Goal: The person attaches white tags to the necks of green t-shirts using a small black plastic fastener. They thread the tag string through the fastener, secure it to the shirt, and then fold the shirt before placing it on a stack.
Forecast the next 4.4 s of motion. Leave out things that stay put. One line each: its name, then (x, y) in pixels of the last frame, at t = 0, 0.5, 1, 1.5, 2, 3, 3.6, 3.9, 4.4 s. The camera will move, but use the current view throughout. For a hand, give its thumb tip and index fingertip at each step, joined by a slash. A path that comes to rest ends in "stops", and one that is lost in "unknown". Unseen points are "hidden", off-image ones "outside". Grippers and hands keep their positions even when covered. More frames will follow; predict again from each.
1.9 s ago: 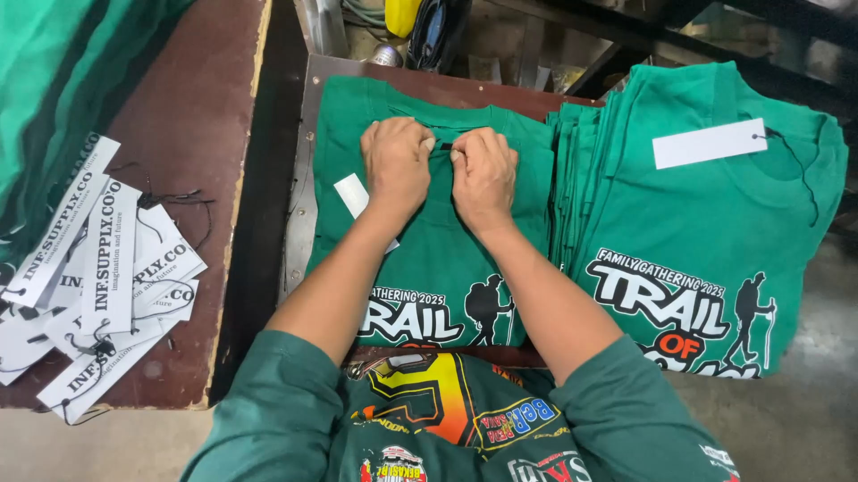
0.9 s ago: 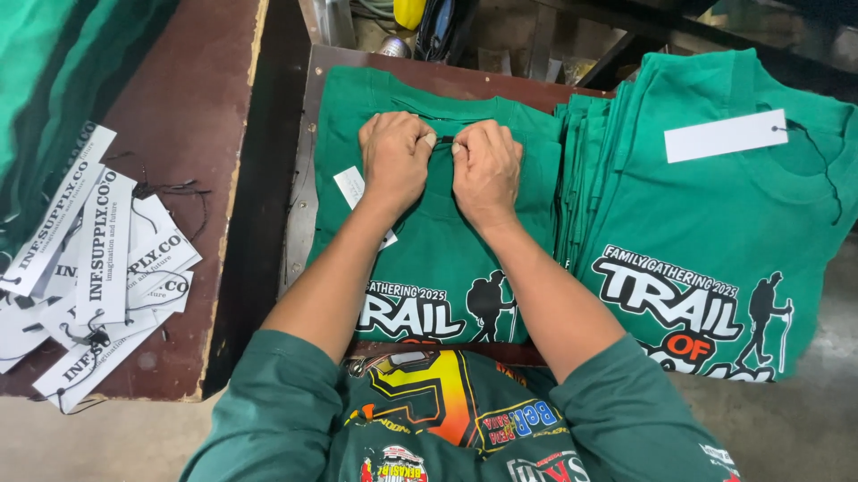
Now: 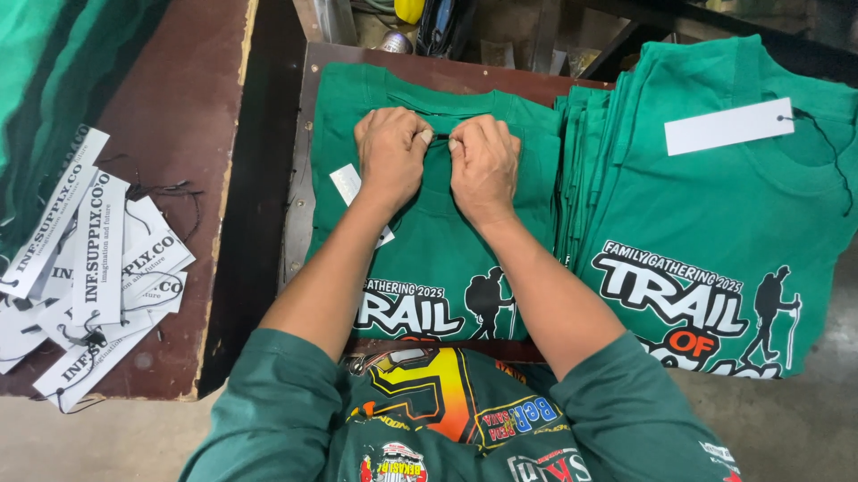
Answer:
white hang tag with black string: (358, 199) (356, 200) (356, 200) (357, 201) (357, 200) (356, 199) (356, 199) (368, 218) (369, 220)

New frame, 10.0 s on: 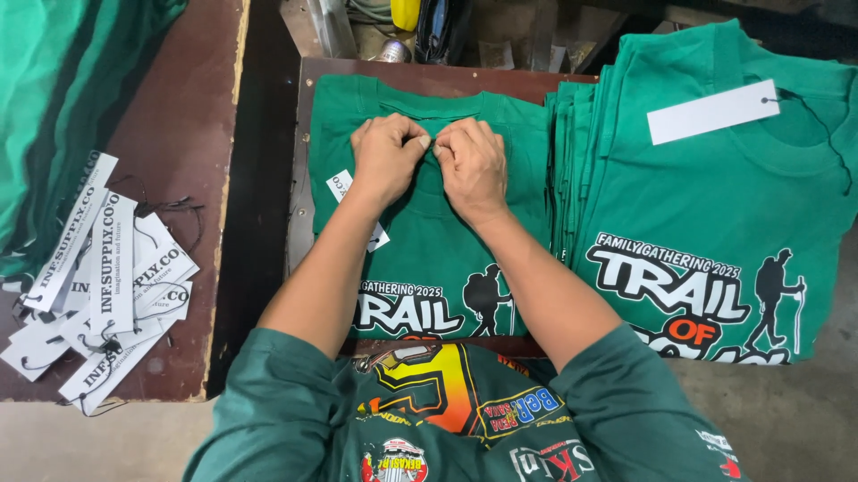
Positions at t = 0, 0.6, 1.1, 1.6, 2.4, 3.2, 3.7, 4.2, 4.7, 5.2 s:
white hang tag with black string: (371, 229) (372, 229) (371, 230) (346, 190) (415, 185) stops
left hand: (427, 140)/(425, 143) (427, 141)/(424, 145) (422, 132)/(426, 134) (413, 122)/(426, 119) (431, 128)/(434, 116) (484, 236)/(485, 201) (496, 330)/(508, 308) (471, 344)/(478, 331) (454, 326)/(456, 323) (466, 340)/(463, 327)
right hand: (433, 145)/(441, 149) (437, 142)/(442, 147) (445, 134)/(448, 145) (501, 115)/(500, 120) (609, 181)/(605, 191) (583, 199)/(587, 212) (568, 281)/(564, 274) (574, 287)/(572, 273) (578, 254)/(573, 220) (488, 226)/(496, 204)

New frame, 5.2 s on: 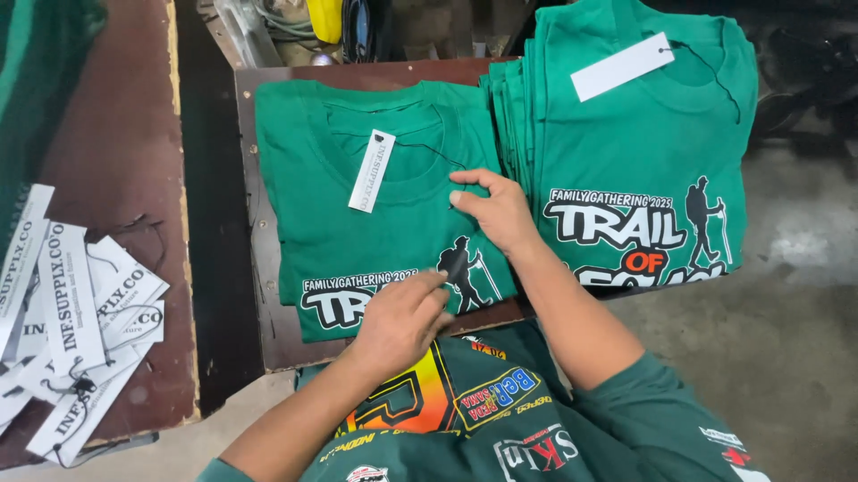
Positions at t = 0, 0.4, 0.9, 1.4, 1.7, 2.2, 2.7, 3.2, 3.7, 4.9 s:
green printed t-shirt: (382, 201) (385, 200) (420, 171) (733, 123) (638, 141) (643, 157) (643, 160) (639, 154) (641, 145) (641, 145)
white hang tag with black string: (371, 171) (371, 171) (370, 137) outside (660, 36) stops
white hang tag with black string: (70, 297) (70, 297) (70, 297) (70, 297) (70, 297) (70, 297) (70, 297) (70, 297) (70, 297) (92, 293)
left hand: (452, 308)/(447, 296) (391, 315)/(423, 286) (354, 310)/(384, 247) (769, 246)/(789, 207) (653, 277)/(683, 230) (611, 252)/(570, 202) (703, 137)/(666, 46) (639, 154)/(601, 77) (418, 274)/(385, 232) (367, 289)/(321, 251)
right hand: (450, 202)/(454, 181) (461, 198)/(462, 165) (454, 104)/(443, 44) unknown

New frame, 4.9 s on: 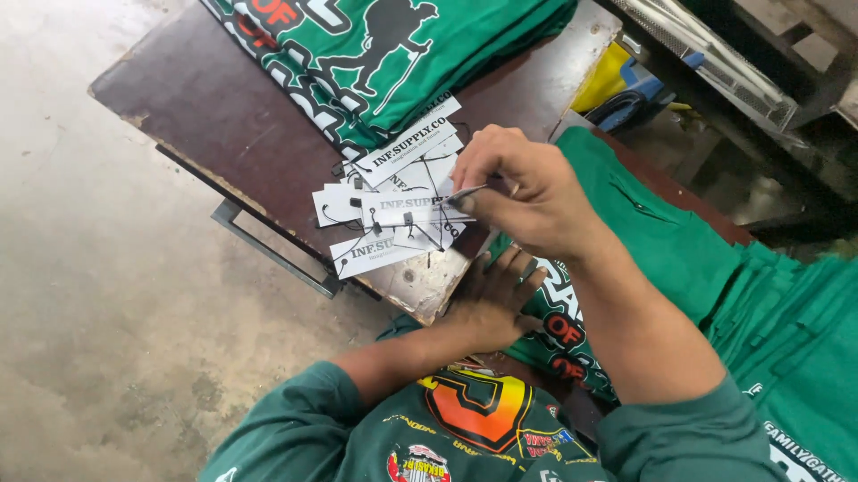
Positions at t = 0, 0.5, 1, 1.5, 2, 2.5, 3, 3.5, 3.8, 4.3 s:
green printed t-shirt: (630, 261) (630, 261) (630, 261) (630, 261) (630, 261) (630, 261) (630, 261) (630, 261) (630, 261) (619, 275)
white hang tag with black string: (466, 195) (544, 233) (598, 296) (568, 293) (567, 299) (563, 297) (539, 296) stops
left hand: (542, 325)/(545, 272) (555, 330)/(547, 275) (544, 327)/(557, 290) (588, 237)/(596, 243) (587, 287)/(582, 285) (581, 280)/(576, 278) (606, 319)/(610, 315) (625, 230)/(621, 229) (619, 239)/(610, 240) (616, 238)/(608, 240)
right hand: (450, 202)/(466, 198) (570, 227)/(569, 217) (623, 293)/(627, 283) (612, 292)/(631, 264) (602, 309)/(616, 283) (613, 309)/(609, 296) (614, 317)/(628, 309) (634, 246)/(655, 230) (632, 240)/(642, 226) (649, 210)/(657, 206)

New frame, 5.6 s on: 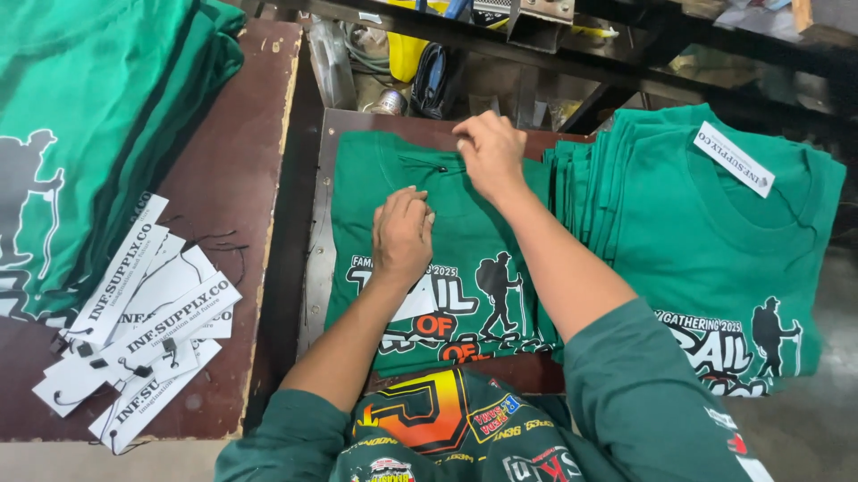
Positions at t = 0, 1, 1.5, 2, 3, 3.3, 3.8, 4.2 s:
green printed t-shirt: (440, 252) (452, 243) (451, 238) stops
left hand: (433, 213)/(425, 220) (427, 166)/(419, 168) (434, 167)/(426, 171) (426, 162)/(424, 162) stops
right hand: (459, 145)/(456, 136) (443, 172)/(451, 171) (446, 166)/(452, 157) (449, 170)/(453, 166) stops

